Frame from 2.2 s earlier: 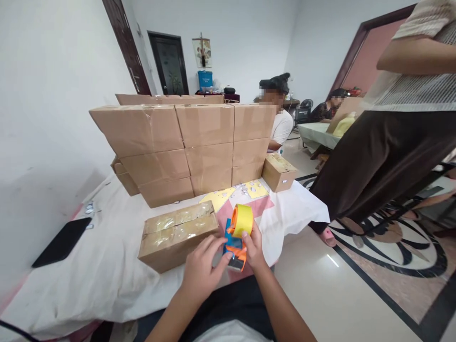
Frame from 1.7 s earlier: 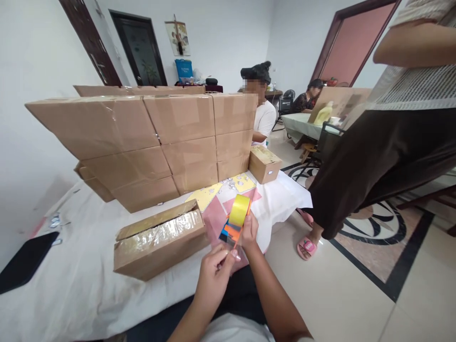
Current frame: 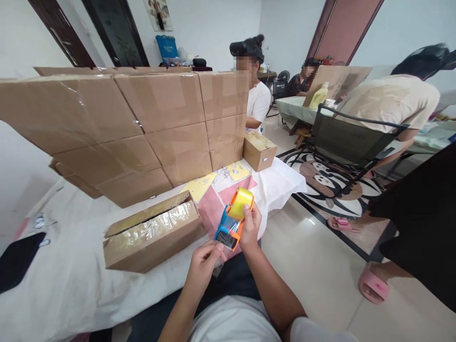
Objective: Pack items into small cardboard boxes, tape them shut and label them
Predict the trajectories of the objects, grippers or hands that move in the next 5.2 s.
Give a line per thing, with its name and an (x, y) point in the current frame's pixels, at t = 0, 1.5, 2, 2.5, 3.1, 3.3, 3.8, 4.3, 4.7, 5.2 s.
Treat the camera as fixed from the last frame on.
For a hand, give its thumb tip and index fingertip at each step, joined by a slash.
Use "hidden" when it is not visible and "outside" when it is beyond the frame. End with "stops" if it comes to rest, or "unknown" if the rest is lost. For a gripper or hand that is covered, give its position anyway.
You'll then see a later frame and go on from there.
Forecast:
orange and blue tape dispenser with yellow tape: (234, 219) (228, 223) (232, 212) (227, 187) stops
left hand: (222, 243)/(224, 262) (227, 246)/(226, 255) (228, 247)/(227, 259) (204, 236)/(206, 229) (193, 240)/(192, 232) (172, 236)/(152, 222) (169, 236)/(166, 220) (162, 245)/(166, 226) (146, 255)/(152, 236) (147, 253)/(152, 235)
right hand: (244, 203)/(239, 205) (236, 203)/(233, 208) (239, 198)/(232, 200) (229, 177)/(231, 173) (199, 229)/(195, 234) (195, 212)/(197, 216) (163, 208)/(167, 211) (206, 170)/(206, 171) (223, 167)/(223, 167) (227, 168)/(225, 169)

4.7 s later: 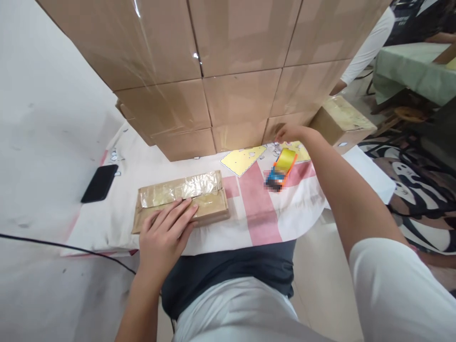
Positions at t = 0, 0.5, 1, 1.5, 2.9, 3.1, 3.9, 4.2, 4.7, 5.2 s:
taped cardboard box: (182, 202) (182, 202) (182, 202) (184, 201) (171, 210) (168, 210) (167, 205) stops
small white label: hidden hidden (302, 140) (227, 194) (213, 217) (212, 218) hidden hidden hidden hidden
left hand: (192, 220)/(199, 205) (193, 219)/(199, 204) (193, 218)/(198, 205) (194, 219)/(199, 206) (210, 223)/(197, 222) (209, 223)/(196, 222) (211, 224)/(202, 216) (208, 223)/(196, 221) (208, 224)/(196, 224) (209, 226)/(198, 224)
right hand: (277, 143)/(276, 143) (281, 145)/(276, 145) (299, 140)/(296, 145) (230, 198)/(224, 200) (217, 221)/(211, 219) (211, 218)/(210, 193) stops

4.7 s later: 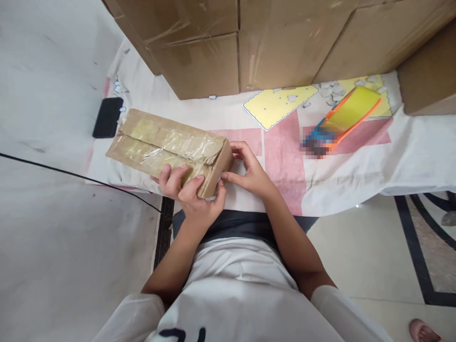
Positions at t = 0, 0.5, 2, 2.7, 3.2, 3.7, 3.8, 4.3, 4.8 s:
taped cardboard box: (171, 152) (171, 153) outside outside outside stops
cardboard box with flaps: hidden hidden hidden hidden hidden outside outside (140, 4) outside
pink pack of wipes: hidden hidden hidden hidden hidden hidden hidden (167, 39) (173, 27)
left hand: (218, 183)/(202, 180) (218, 185)/(204, 181) outside outside unknown
right hand: (220, 175)/(224, 148) (222, 174)/(224, 148) outside outside outside (150, 74)/(141, 61) (128, 88)/(123, 80) (151, 62)/(157, 50) (150, 45)/(156, 39)

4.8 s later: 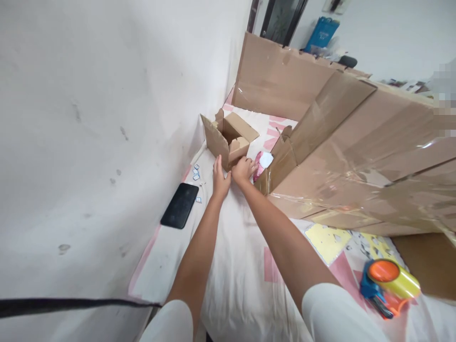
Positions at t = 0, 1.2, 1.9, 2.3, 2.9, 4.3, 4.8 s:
cardboard box with flaps: (229, 138) (222, 144) (224, 235) outside outside outside outside
pink pack of wipes: (262, 164) (233, 182) (325, 329) outside outside (328, 334) outside
left hand: (232, 169)/(221, 155) (218, 157)/(201, 146) (183, 246)/(159, 220) (281, 310)/(275, 269) outside/(324, 297) outside/(304, 291) outside/(321, 319)
right hand: (241, 165)/(243, 160) (225, 176)/(235, 162) (334, 314)/(315, 266) unknown

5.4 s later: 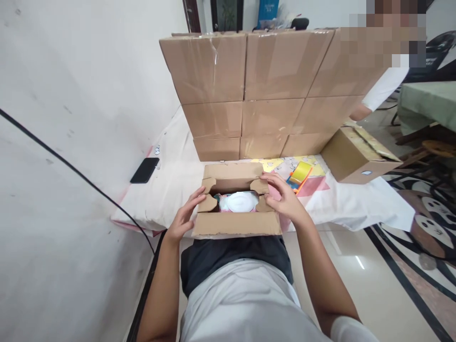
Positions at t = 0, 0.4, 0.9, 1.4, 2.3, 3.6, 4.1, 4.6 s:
orange and blue tape dispenser with yellow tape: (299, 177) (299, 177) (299, 177) (299, 177) (292, 181) (333, 210) (317, 257) outside
left hand: (200, 217)/(205, 194) (206, 198)/(202, 187) (205, 198)/(200, 184) (241, 212)/(245, 197) (246, 212)/(250, 196) (307, 248)/(304, 262) (306, 293)/(295, 290) (250, 244)/(249, 252)
right hand: (267, 196)/(261, 178) (270, 186)/(278, 164) (272, 180)/(271, 164) (271, 187)/(257, 188) (294, 175)/(296, 173) (388, 212)/(342, 199) (370, 246)/(340, 263) outside

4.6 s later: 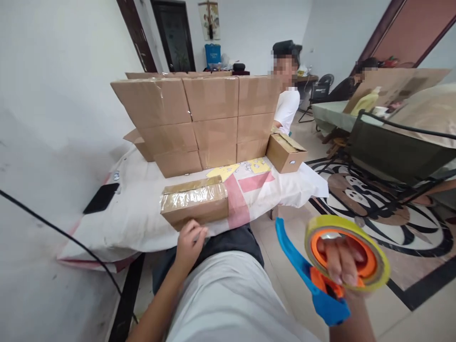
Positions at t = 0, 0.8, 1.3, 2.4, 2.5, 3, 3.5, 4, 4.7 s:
orange and blue tape dispenser with yellow tape: (335, 266) (245, 175) (245, 175) (254, 176) (255, 176) (281, 167) (280, 162) stops
left hand: (211, 226)/(213, 235) (199, 210)/(199, 209) (191, 212)/(188, 208) (201, 214)/(206, 207) (201, 214)/(206, 208) (200, 214)/(206, 208) (201, 213)/(207, 209) (201, 214)/(208, 211) (202, 215)/(209, 215)
right hand: (350, 226)/(335, 249) (244, 166)/(246, 162) (211, 186)/(211, 189) (246, 165)/(257, 160) (251, 165)/(259, 162) (277, 158)/(285, 155) (256, 164)/(255, 162) (256, 160)/(255, 157) (254, 161)/(256, 162)

